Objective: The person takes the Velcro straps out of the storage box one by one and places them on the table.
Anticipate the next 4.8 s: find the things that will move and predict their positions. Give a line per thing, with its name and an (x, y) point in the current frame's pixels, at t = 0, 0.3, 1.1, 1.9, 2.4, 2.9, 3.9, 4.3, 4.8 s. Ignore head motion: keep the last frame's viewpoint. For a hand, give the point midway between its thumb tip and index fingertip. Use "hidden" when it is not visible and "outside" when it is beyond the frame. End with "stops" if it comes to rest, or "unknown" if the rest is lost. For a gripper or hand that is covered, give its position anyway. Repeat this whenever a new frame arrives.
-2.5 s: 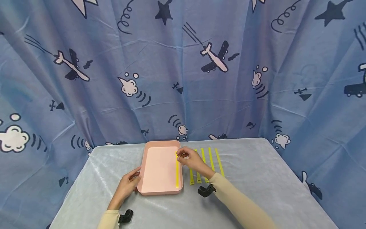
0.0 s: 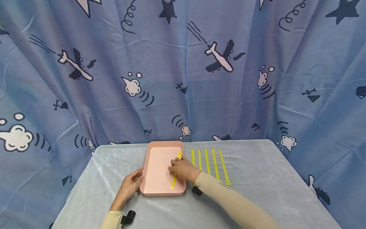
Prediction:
yellow Velcro strap: (176, 170) (176, 170) (171, 171) (169, 169) (168, 163) (173, 154) (183, 158) (190, 159) (201, 159)
right hand: (178, 172) (177, 172) (177, 169) (175, 168) (173, 162) (176, 155) (189, 149) (197, 149) (207, 149)

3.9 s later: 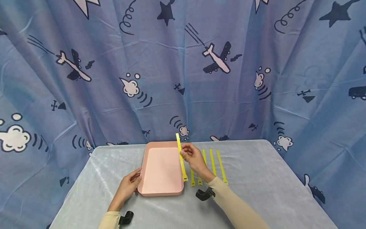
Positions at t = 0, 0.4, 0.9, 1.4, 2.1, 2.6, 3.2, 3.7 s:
yellow Velcro strap: (181, 158) (188, 158) (199, 159) (210, 158) (224, 163) (228, 165) stops
right hand: (187, 149) (194, 149) (204, 149) (216, 150) (230, 153) (234, 155) (236, 156) (235, 158)

